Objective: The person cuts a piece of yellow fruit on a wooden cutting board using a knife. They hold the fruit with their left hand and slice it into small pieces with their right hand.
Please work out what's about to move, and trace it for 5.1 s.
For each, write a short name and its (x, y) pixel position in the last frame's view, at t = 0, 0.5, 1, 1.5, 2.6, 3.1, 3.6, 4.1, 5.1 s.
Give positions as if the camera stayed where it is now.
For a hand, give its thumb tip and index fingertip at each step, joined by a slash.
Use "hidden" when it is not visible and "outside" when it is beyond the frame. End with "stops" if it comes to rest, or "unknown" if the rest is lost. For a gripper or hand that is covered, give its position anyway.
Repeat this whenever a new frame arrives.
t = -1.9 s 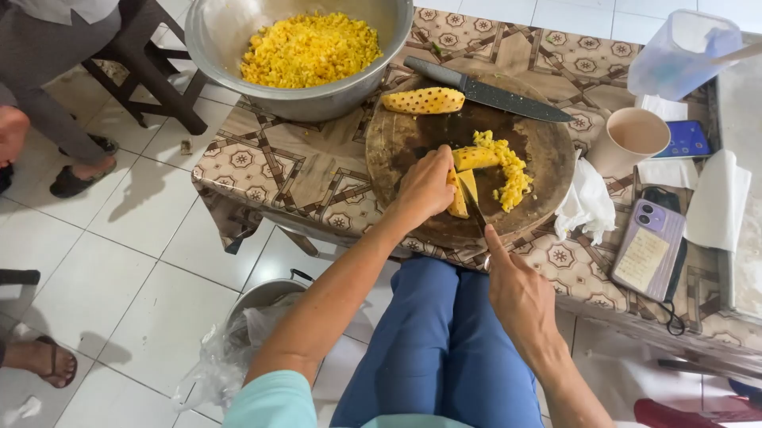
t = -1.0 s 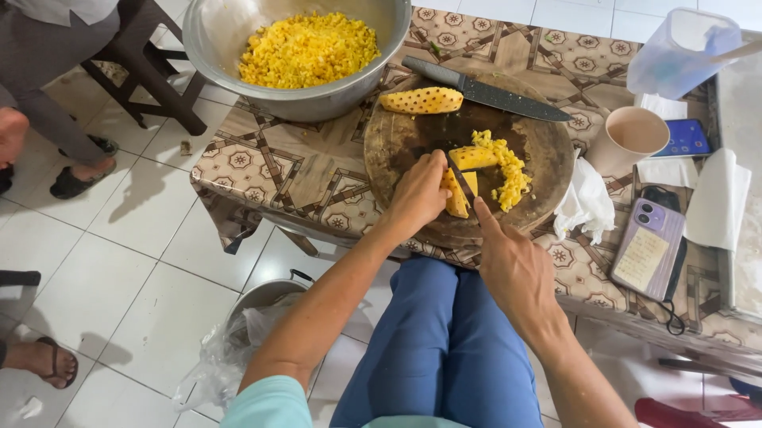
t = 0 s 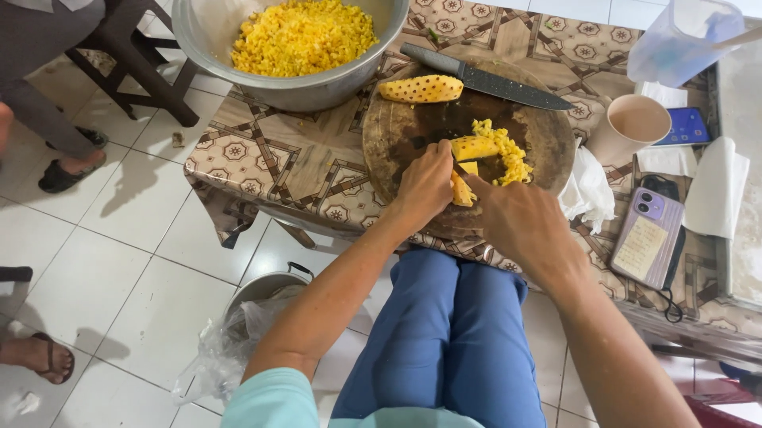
small dark-handled knife: (462, 174) (463, 185) (463, 188) (466, 190) (465, 191) (465, 186) (471, 193) (471, 196) (491, 206)
yellow pineapple piece: (461, 191) (459, 194) (456, 190) (458, 190) (453, 189) (457, 191) (459, 190) (458, 193) (433, 177)
long yellow pineapple wedge: (470, 168) (470, 168) (470, 168) (470, 168) (470, 168) (470, 168) (470, 168) (470, 168) (487, 176)
left hand: (450, 187)/(449, 161) (445, 187)/(449, 160) (441, 183)/(445, 158) (455, 171)/(448, 157) (442, 181)/(438, 165) (441, 182)/(439, 162) (441, 184)/(453, 160) (445, 188)/(458, 171) (416, 188)/(422, 174)
right hand: (492, 220)/(473, 195) (489, 232)/(471, 197) (489, 235)/(472, 195) (484, 235)/(478, 196) (484, 225)/(495, 235) (494, 219)/(498, 216) (498, 225)/(496, 220) (496, 227)/(497, 227) (501, 231)/(508, 234)

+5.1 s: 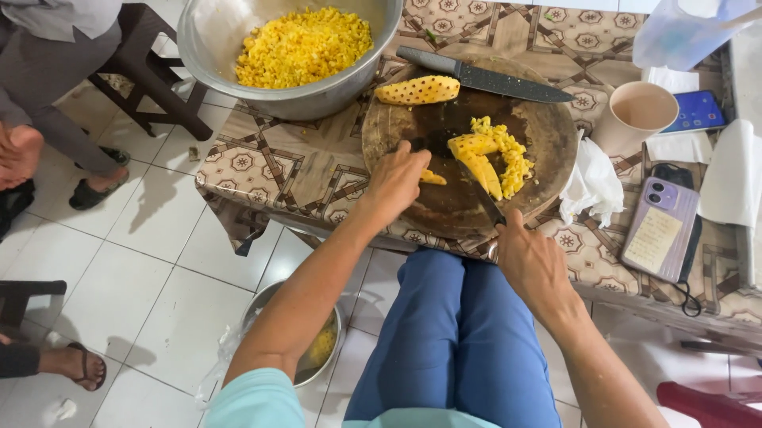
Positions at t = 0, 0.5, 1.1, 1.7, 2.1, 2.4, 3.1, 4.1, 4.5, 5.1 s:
small dark-handled knife: (488, 204) (477, 199) (459, 204) (456, 205) (458, 195) (457, 205) (452, 206) (446, 201) (444, 206) (444, 196)
yellow pineapple piece: (431, 178) (439, 179) (445, 181) (451, 183) (451, 173) (450, 181) (446, 181) (441, 180) (441, 191) (430, 184)
left hand: (415, 190)/(420, 176) (432, 186)/(435, 167) (433, 196)/(442, 181) (435, 199)/(442, 180) (427, 197)/(435, 177) (429, 201)/(434, 180) (428, 196)/(433, 178) (420, 201)/(423, 187) (425, 198)/(427, 185) (411, 202)/(417, 193)
right hand: (500, 229)/(508, 232) (488, 234)/(496, 242) (466, 229)/(479, 237) (465, 234)/(473, 240) (467, 222)/(480, 232) (461, 228)/(473, 235) (459, 233)/(470, 246) (452, 224)/(466, 233) (452, 234)/(461, 242) (453, 226)/(463, 238)

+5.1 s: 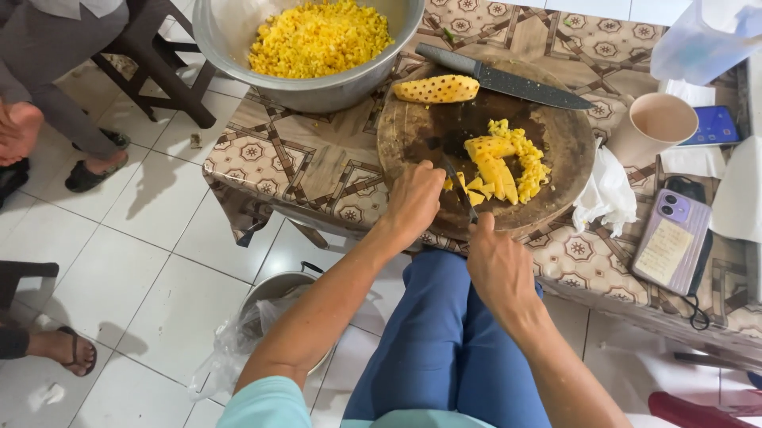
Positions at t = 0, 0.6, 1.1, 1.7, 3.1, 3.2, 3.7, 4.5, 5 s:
small dark-handled knife: (464, 197) (461, 200) (466, 203) (464, 203) (480, 198) (480, 198) (485, 198) (468, 203) (458, 202)
yellow pineapple piece: (446, 184) (454, 177) (456, 176) (459, 174) (460, 174) (455, 173) (433, 151) (440, 185) (438, 186)
left hand: (426, 202)/(433, 192) (432, 191)/(440, 180) (437, 189)/(443, 178) (442, 190)/(444, 177) (462, 189)/(468, 173) (466, 192)/(475, 182) (428, 162)/(434, 162) (434, 185)/(432, 193) (428, 185)/(434, 185)
right hand: (472, 228)/(482, 241) (471, 224)/(479, 235) (471, 228)/(484, 239) (469, 226)/(479, 237) (490, 223)/(501, 213) (489, 223)/(499, 214) (509, 235)/(514, 235) (501, 254)/(487, 214) (499, 266)/(476, 220)

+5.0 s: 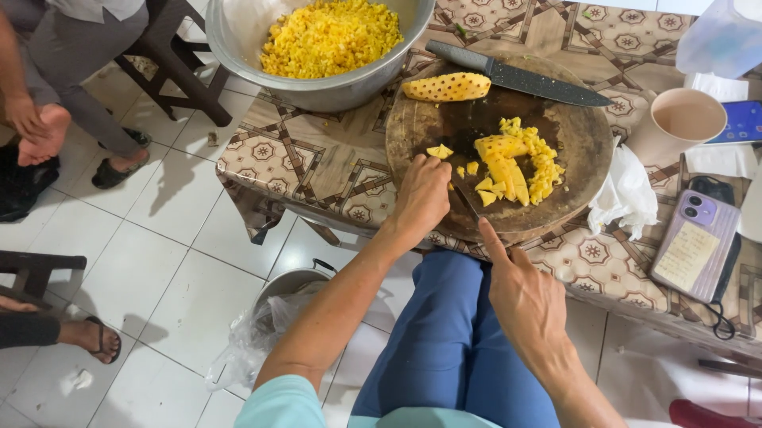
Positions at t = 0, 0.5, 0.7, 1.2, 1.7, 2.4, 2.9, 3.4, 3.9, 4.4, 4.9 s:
small dark-handled knife: (468, 203) (481, 211) (470, 210) (485, 194) (470, 191) (471, 196) (479, 196) (477, 204) (479, 198) (473, 211) (489, 199)
yellow pineapple piece: (449, 185) (449, 183) (439, 151) (440, 164) (449, 176) (459, 176) (465, 178) (467, 178) (468, 174) (450, 156) (455, 173)
left hand: (438, 185)/(445, 185) (444, 185)/(451, 183) (435, 160)/(440, 154) (441, 171)/(442, 166) (446, 173)/(442, 176) (446, 192)/(450, 181) (450, 181)/(459, 165) (451, 184)/(459, 176) (452, 196)/(458, 183) (442, 166)/(446, 162) (448, 175)/(461, 177)
right hand: (509, 269)/(486, 222) (515, 258)/(501, 217) (500, 256)/(495, 216) (510, 246)/(497, 204) (504, 246)/(483, 211) (501, 259)/(481, 211) (505, 264)/(493, 211) (502, 272)/(489, 221) (504, 258)/(487, 210) (500, 263)/(481, 222) (513, 252)/(504, 212)

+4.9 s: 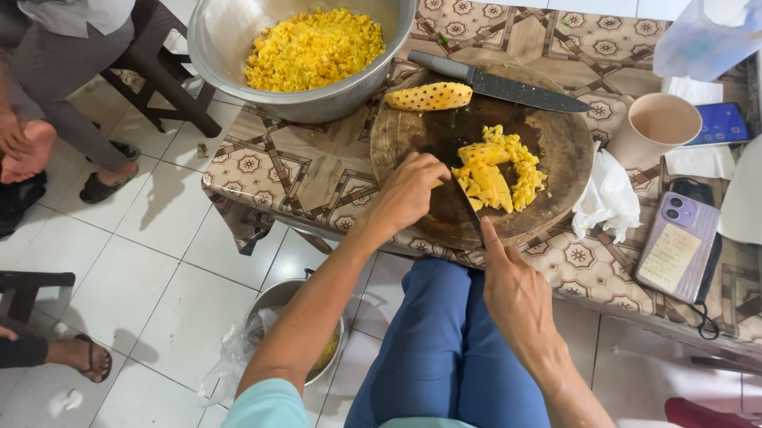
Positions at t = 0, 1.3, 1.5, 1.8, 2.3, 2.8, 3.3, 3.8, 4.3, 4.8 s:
small dark-handled knife: (470, 208) (460, 206) (462, 204) (458, 207) (457, 208) (463, 206) (456, 204) (482, 202) (470, 201) (468, 202)
yellow pineapple piece: (438, 182) (445, 190) (446, 190) (450, 186) (456, 179) (463, 172) (453, 173) (442, 174) hidden hidden
left hand: (431, 184)/(445, 185) (434, 193)/(433, 200) (432, 194)/(432, 200) (429, 202)/(438, 195) (433, 206)/(439, 194) (448, 180)/(461, 176) (441, 171)/(446, 175) (438, 169)/(449, 163) (443, 180)/(443, 182) (435, 184)/(445, 182)
right hand: (496, 260)/(485, 221) (490, 258)/(473, 216) (490, 248)/(475, 212) (482, 260)/(465, 215) (479, 271)/(465, 221) (485, 257)/(475, 215) (482, 250)/(468, 212) (503, 249)/(494, 211) (494, 250)/(483, 211) (497, 253)/(486, 217)

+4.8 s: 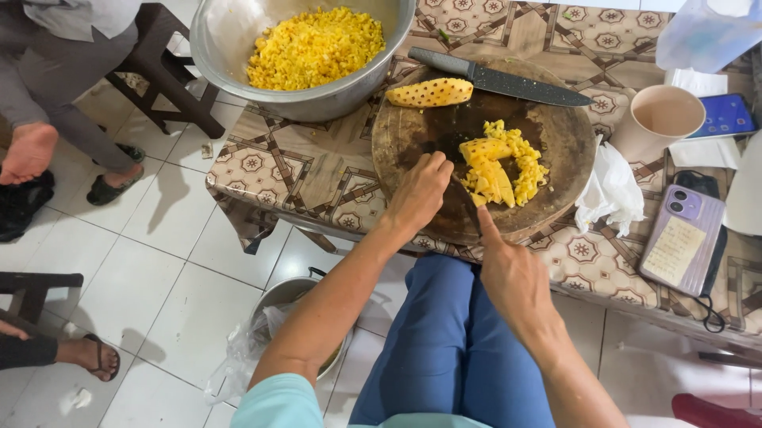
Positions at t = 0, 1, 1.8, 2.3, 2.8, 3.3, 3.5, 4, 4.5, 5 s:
small dark-handled knife: (469, 197) (463, 200) (464, 200) (486, 179) (455, 206) (471, 208) (482, 211) (465, 206) (446, 196) (461, 206)
yellow pineapple piece: hidden (446, 186) (449, 186) (441, 191) (431, 197) (449, 187) (448, 187) (436, 188) stops
left hand: (436, 181)/(447, 178) (438, 183)/(441, 184) (441, 183)/(443, 182) (484, 213)/(476, 201) (425, 203)/(429, 193) (449, 198)/(447, 187) (447, 196)/(443, 186) (435, 196)/(433, 189) stops
right hand: (498, 248)/(488, 213) (492, 248)/(477, 212) (490, 253)/(477, 208) (515, 225)/(500, 191) (481, 244)/(469, 214) (495, 247)/(484, 213) (508, 253)/(495, 217) (489, 250)/(478, 215) (474, 242)/(454, 202) (494, 259)/(474, 219)

